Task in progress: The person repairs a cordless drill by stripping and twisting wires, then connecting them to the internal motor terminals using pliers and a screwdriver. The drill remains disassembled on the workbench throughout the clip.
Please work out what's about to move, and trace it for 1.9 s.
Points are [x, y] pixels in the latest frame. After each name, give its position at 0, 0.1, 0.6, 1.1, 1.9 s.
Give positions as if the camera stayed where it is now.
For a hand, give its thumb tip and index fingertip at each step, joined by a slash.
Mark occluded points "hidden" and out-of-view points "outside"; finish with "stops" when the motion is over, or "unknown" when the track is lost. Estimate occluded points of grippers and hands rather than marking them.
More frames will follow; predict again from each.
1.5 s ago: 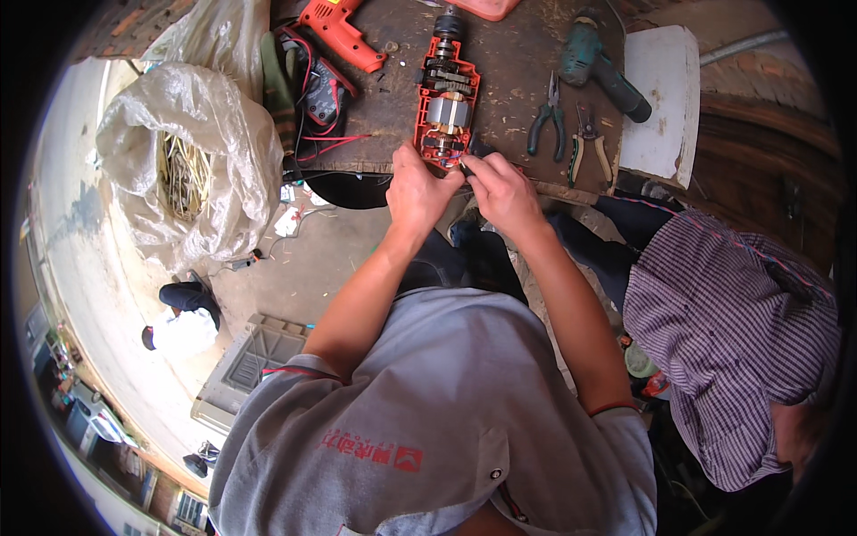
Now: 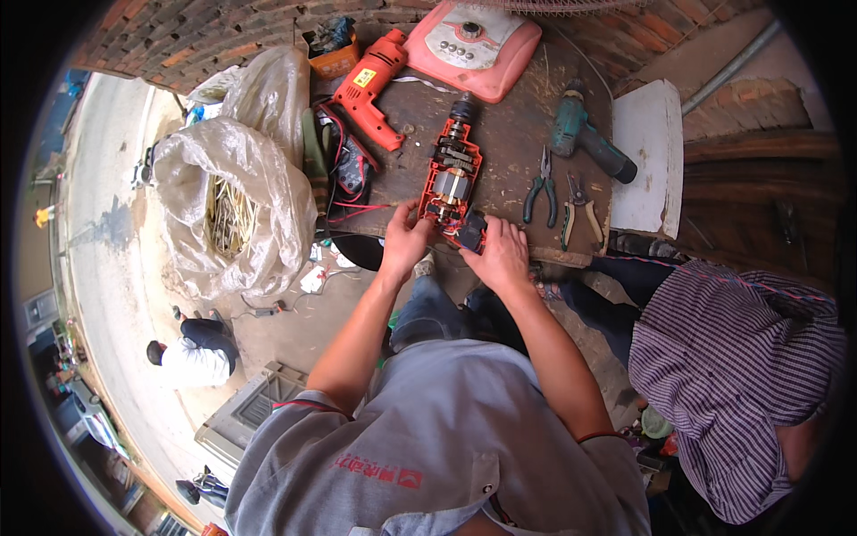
translucent plastic bag of straw-like sticks: [234, 205] [234, 205] [234, 205] [222, 185] [216, 201]
left hand: [428, 217]/[425, 201] [424, 207]/[422, 192] [373, 213]/[351, 189] [209, 218]/[207, 210] [161, 224]/[168, 226]
right hand: [464, 251]/[487, 218] [452, 248]/[478, 219] [448, 233]/[479, 208] [329, 222]/[331, 208] [480, 340]/[483, 336]

